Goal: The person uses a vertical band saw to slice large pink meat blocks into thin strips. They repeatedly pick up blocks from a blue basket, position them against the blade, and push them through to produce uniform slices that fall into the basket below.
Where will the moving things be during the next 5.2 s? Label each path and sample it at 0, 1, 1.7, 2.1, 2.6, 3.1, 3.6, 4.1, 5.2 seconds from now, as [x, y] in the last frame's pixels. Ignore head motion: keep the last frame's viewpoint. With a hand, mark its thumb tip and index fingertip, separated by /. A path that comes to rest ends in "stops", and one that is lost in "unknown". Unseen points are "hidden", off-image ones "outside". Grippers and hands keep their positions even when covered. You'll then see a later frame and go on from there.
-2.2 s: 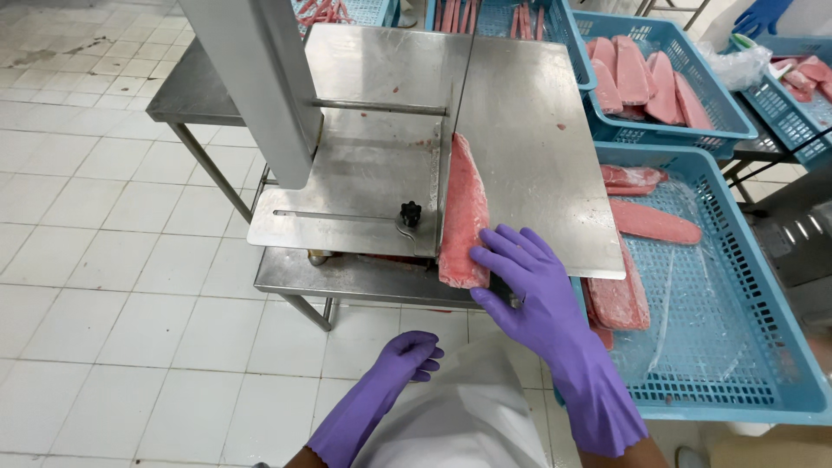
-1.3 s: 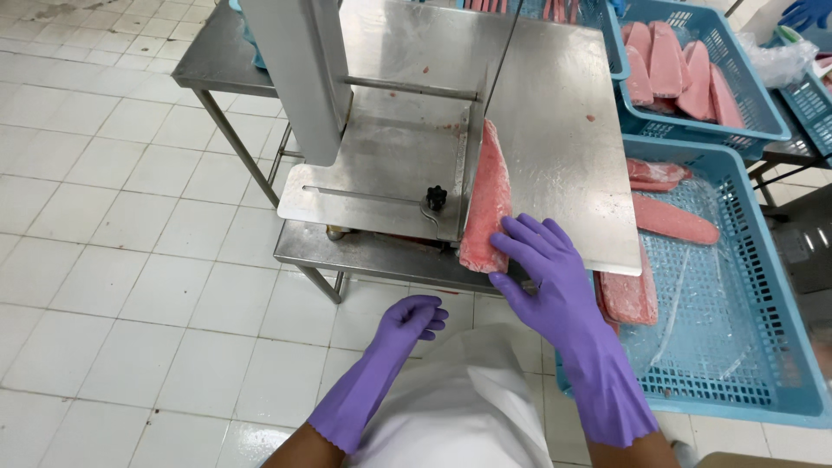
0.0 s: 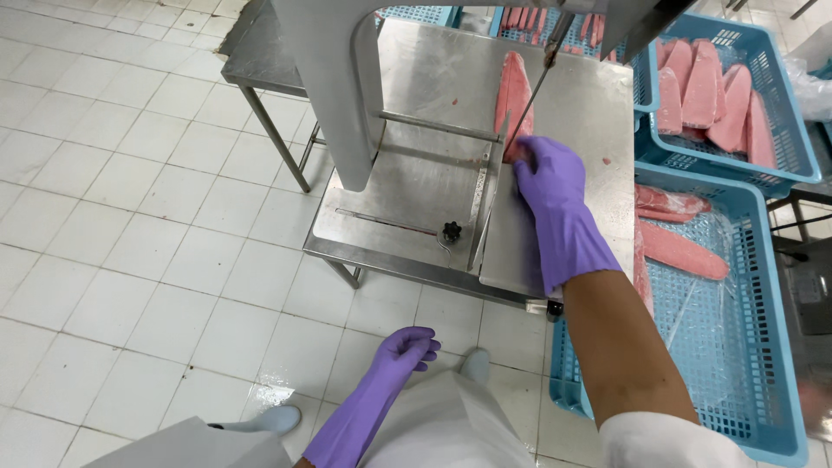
small pink meat block: [516, 107] [531, 168] [517, 231] [495, 247] [505, 190] [514, 120] [517, 111] [519, 101] [518, 113]
left hand: [424, 342]/[432, 332] [496, 285]/[502, 291] [489, 292]/[509, 306] [477, 302]/[486, 302] [478, 285]/[487, 288] [462, 283]/[468, 282] [465, 282]/[470, 281] [460, 296]/[464, 292] [482, 284]/[487, 284]
right hand: [516, 156]/[517, 142] [520, 222]/[528, 204] [492, 293]/[516, 275] [486, 330]/[481, 279] [488, 253]/[495, 217] [512, 176]/[513, 164] [528, 169]/[518, 144] [520, 125]/[509, 110] [518, 96]/[518, 99]

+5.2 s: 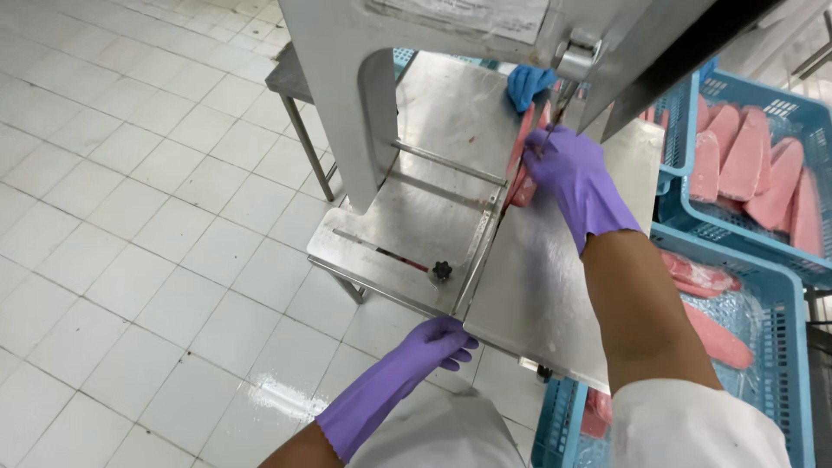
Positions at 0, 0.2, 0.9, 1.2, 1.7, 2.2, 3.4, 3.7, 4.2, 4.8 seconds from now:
small pink meat block: [532, 159] [540, 169] [486, 285] [490, 272] [501, 246] [522, 198] [537, 165] stops
large frosty pink meat slab: [633, 369] [633, 369] [633, 369] [633, 369] [633, 369] [633, 369] [666, 340] [677, 336] outside [606, 321]
left hand: [464, 330]/[471, 330] [467, 337]/[476, 336] [478, 366]/[486, 353] [469, 322]/[472, 339] [432, 238]/[438, 237] [545, 188]/[514, 173] [483, 177]/[492, 155] [466, 201]/[473, 177] [510, 292]/[523, 283] [594, 365]/[587, 369]
right hand: [532, 143]/[533, 145] [529, 152]/[538, 163] [482, 288]/[487, 271] [477, 340]/[474, 292] [476, 303]/[477, 273] [504, 250]/[507, 252] [642, 361]/[689, 376] [649, 370]/[669, 374] [801, 433]/[825, 430] [554, 414]/[602, 382]

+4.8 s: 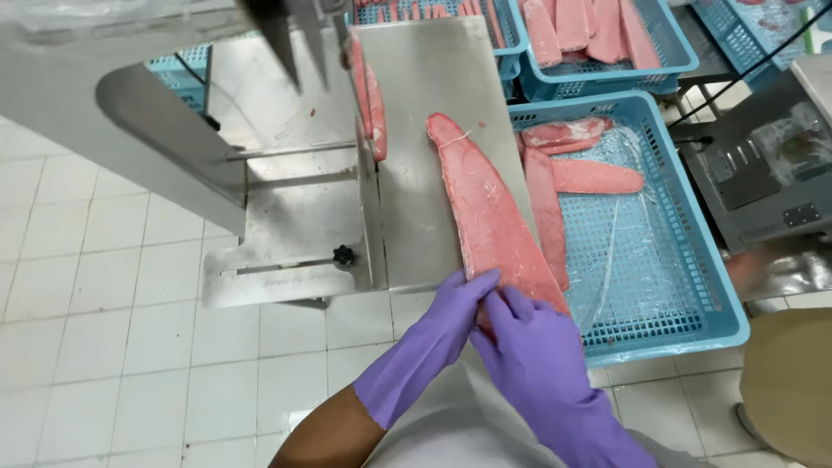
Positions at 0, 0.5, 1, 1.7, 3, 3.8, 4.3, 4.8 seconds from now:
large frosty pink meat slab: [491, 227] [446, 288] [434, 304] [496, 323] [410, 268] [405, 221] [398, 179] [393, 125]
left hand: [498, 270]/[495, 277] [431, 326]/[444, 318] [424, 379]/[434, 359] [442, 425]/[451, 354] [404, 342]/[410, 327] [399, 304]/[405, 297] [391, 308]/[401, 300] [379, 314]/[390, 306]
right hand: [484, 331]/[508, 282] [480, 419]/[477, 369] [458, 452]/[466, 388] [468, 423]/[481, 350] [436, 396]/[423, 348] [438, 345]/[417, 298] [434, 288]/[415, 242] [419, 212]/[401, 168]

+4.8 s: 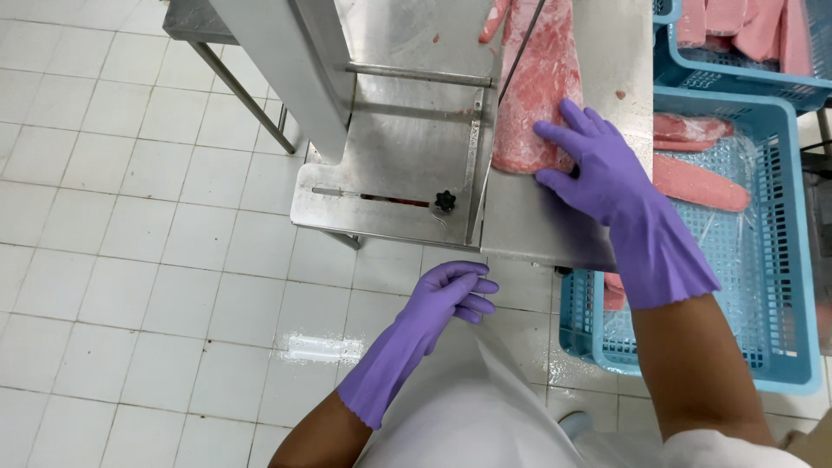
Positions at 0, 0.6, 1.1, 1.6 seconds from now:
large frosty pink meat slab: [539, 75] [539, 103] [507, 267] [527, 113]
left hand: [474, 275]/[486, 269] [472, 264]/[480, 262] [494, 364]/[499, 356] [490, 287]/[496, 278]
right hand: [540, 180]/[535, 126] [540, 210]/[537, 154] [512, 403]/[520, 353] [531, 232]/[539, 179]

